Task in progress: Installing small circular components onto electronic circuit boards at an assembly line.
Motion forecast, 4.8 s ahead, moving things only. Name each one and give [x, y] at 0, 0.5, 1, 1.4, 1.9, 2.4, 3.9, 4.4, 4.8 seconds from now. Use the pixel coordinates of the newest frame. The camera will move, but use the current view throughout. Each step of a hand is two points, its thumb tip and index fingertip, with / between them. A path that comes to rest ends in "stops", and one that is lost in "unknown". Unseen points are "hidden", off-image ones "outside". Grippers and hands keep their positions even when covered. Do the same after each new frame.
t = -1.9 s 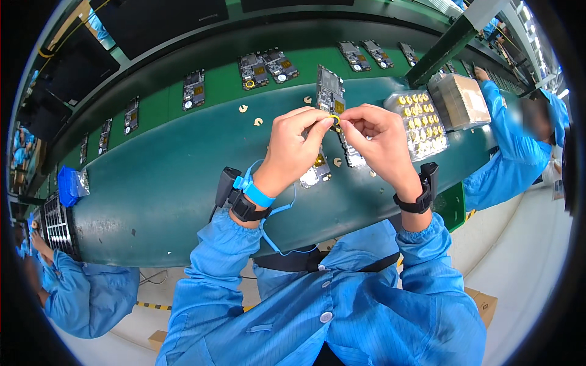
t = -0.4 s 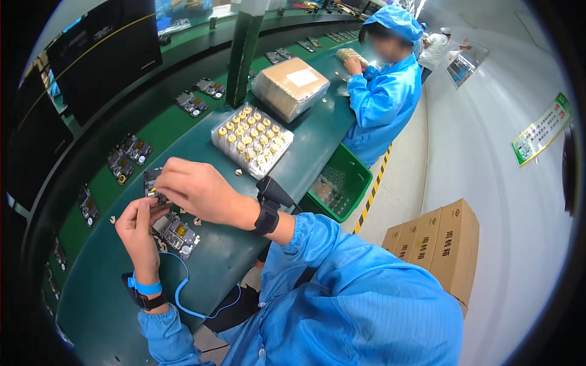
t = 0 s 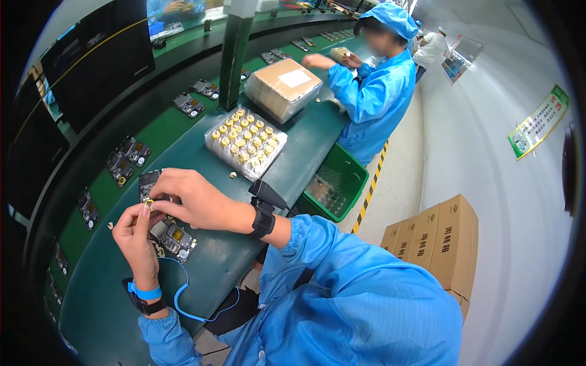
black circuit board: [149, 185] [94, 224] [70, 243] [68, 253] [66, 259] [65, 267] [92, 189] [99, 184] [99, 184]
black circuit board: [119, 167] [119, 167] [119, 167] [119, 167] [119, 167] [119, 167] [119, 167] [148, 133] [129, 128]
small yellow ring: [148, 201] [103, 232] [94, 244] [92, 250] [92, 251] [93, 249] [88, 215] [94, 207] [94, 207]
left hand: [142, 208]/[150, 206] [153, 210]/[140, 184] [141, 207]/[144, 192] [140, 210]/[142, 193] [142, 212]/[137, 194] [128, 214]/[126, 196] [130, 211]/[124, 198] [135, 216]/[132, 203] [140, 216]/[141, 204]
right hand: [159, 208]/[157, 201] [165, 195]/[169, 194] [157, 204]/[161, 199] [153, 207]/[158, 202] [150, 210]/[156, 206] [144, 217]/[135, 211] [145, 149]/[154, 149] [161, 135]/[171, 119] [162, 123]/[170, 108]

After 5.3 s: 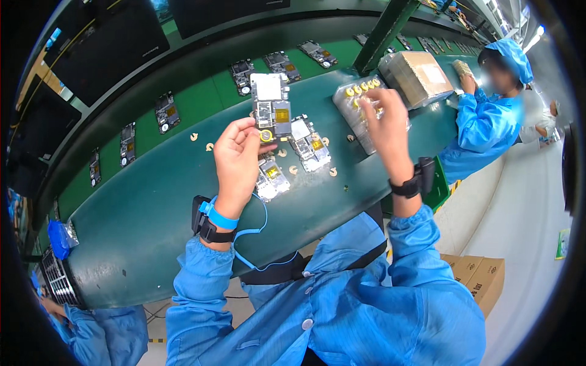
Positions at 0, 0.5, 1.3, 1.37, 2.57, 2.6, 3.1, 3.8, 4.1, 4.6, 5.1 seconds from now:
black circuit board: [271, 106] [237, 105] [203, 146] [200, 146] [204, 158] [197, 159] [212, 171] [207, 164] [182, 161] [191, 143] [233, 68]
small yellow ring: hidden hidden [271, 140] [270, 142] [266, 145] [264, 144] [272, 152] [274, 142] [263, 150] [278, 146] hidden
left hand: [258, 129]/[262, 121] [236, 128]/[243, 118] [263, 143]/[266, 140] [263, 143]/[266, 140] [264, 154]/[267, 148] [263, 153]/[265, 147] [264, 161]/[268, 157] [256, 155]/[265, 144] [247, 146]/[252, 125] [242, 142]/[245, 124] [242, 142]/[241, 123]
right hand: [360, 105]/[367, 100] [374, 107]/[376, 100] [281, 143]/[279, 139] [281, 145]/[279, 141] [297, 145]/[296, 145] [308, 142]/[308, 143] [284, 159]/[279, 147] [281, 146]/[279, 143] [270, 148]/[276, 148] [283, 139]/[280, 138] [277, 56]/[282, 57]

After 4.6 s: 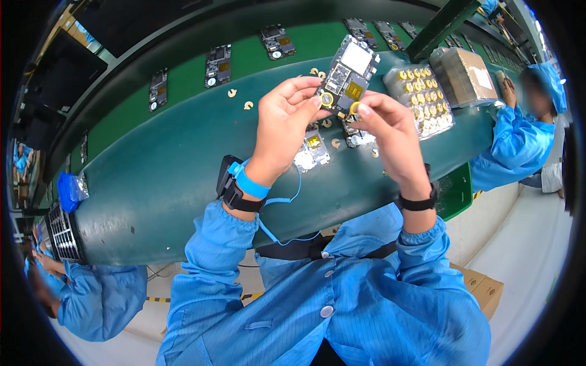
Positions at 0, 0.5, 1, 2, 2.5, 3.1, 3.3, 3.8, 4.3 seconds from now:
black circuit board: [348, 76] [330, 24] stops
black circuit board: [277, 41] [277, 41] [277, 33] [235, 59] [259, 63] [245, 70] [240, 73] [233, 80] [234, 81]
small yellow ring: [355, 109] hidden hidden [308, 46] [317, 87] [308, 87] stops
left hand: [320, 98]/[323, 81] [314, 99]/[311, 81] [307, 99]/[306, 82] [281, 78]/[292, 71] [292, 82]/[309, 73] [297, 84]/[313, 75] stops
right hand: [362, 104]/[358, 102] [342, 26]/[345, 28] [287, 40]/[294, 37] [308, 44]/[304, 45] [327, 84]/[329, 79] [320, 86]/[322, 82] stops

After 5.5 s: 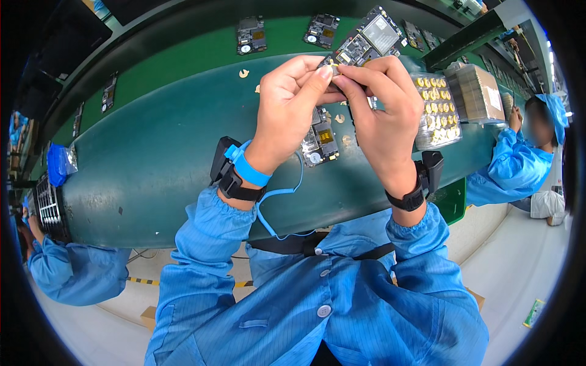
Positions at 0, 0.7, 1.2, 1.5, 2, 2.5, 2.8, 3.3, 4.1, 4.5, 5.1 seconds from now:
black circuit board: [366, 44] [352, 46] [357, 51] [357, 52] [358, 53] [358, 42] [360, 41] [359, 41] [309, 32] [285, 26] [285, 26]
black circuit board: [251, 35] [251, 35] [251, 35] [251, 35] [251, 35] [251, 35] [251, 35] [251, 35] [251, 35] [328, 18] [341, 46]
small yellow ring: [333, 68] [329, 66] [348, 73] [349, 73] [345, 75] [343, 67] [338, 67] [339, 65] [308, 50] [360, 26] [360, 26]
left hand: [326, 68]/[340, 63] [317, 63]/[328, 60] [329, 72]/[336, 68] [330, 71]/[336, 67] [333, 73]/[340, 68] [326, 65]/[341, 57] [325, 65]/[345, 58] [326, 65]/[344, 59] [296, 58]/[287, 51] [286, 70]/[269, 52] [319, 74]/[323, 71]
right hand: [344, 79]/[347, 70] [362, 75]/[370, 68] [360, 76]/[360, 85] [360, 73]/[363, 88] [358, 78]/[365, 83] [349, 76]/[362, 61] [344, 77]/[350, 65] [343, 77]/[350, 68] [310, 46]/[315, 52] [320, 25]/[336, 24] [339, 56]/[344, 50]

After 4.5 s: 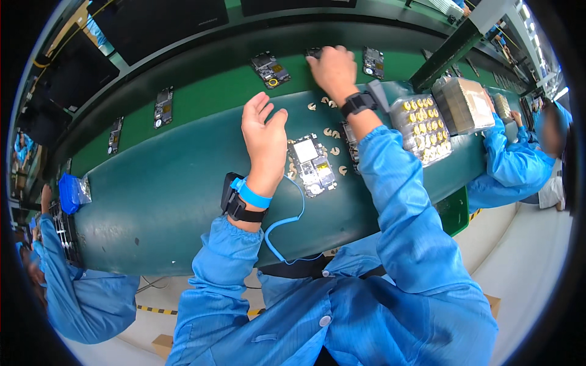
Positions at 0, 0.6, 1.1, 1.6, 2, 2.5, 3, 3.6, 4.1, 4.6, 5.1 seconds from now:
black circuit board: [316, 55] [330, 89] [327, 85] [352, 106] [364, 139] [350, 113] [350, 101] [310, 98] [341, 122] [335, 110] [349, 101]
small yellow ring: hidden hidden hidden [385, 115] [340, 136] [336, 125] [337, 128] [306, 104] [341, 121] [333, 128] [325, 130]
left hand: [282, 110]/[265, 93] [310, 113]/[315, 108] [299, 109]/[297, 93] [311, 124]/[320, 123] [333, 128]/[341, 137] [332, 124]/[338, 129] [331, 127]/[333, 125] [299, 103]/[309, 102] [324, 117]/[335, 124] [327, 127]/[334, 125] [317, 119]/[324, 100]
right hand: [311, 60]/[326, 57] [327, 93]/[332, 86] [417, 122]/[420, 115] [392, 118]/[387, 113] [351, 135]/[348, 126] [348, 135]/[347, 130] [342, 138]/[346, 134] [361, 141]/[369, 145] [356, 125]/[356, 118] [345, 131]/[345, 124] [338, 129]/[341, 128]

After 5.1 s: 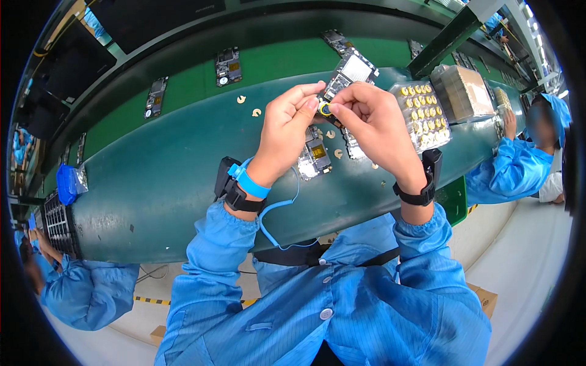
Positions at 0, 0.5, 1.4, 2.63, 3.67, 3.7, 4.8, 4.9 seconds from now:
black circuit board: [348, 79] [350, 80] [348, 79] [315, 48] [353, 36] stops
black circuit board: [228, 66] [228, 66] [228, 66] [228, 66] [301, 64] [304, 62] [287, 65] [281, 69]
small yellow ring: [325, 108] [325, 109] [322, 108] [310, 65] [364, 48] stops
left hand: [317, 99]/[323, 82] [320, 98]/[328, 85] [323, 106]/[326, 84] [302, 100]/[279, 71] [280, 94]/[283, 88] [279, 92]/[281, 86] [308, 106]/[309, 103] [307, 107]/[309, 103]
right hand: [337, 108]/[340, 107] [339, 107]/[340, 106] [335, 111]/[340, 111] [331, 52]/[334, 60] [363, 90]/[374, 75] [389, 97]/[398, 87] [326, 109]/[322, 106] [327, 109]/[326, 105]

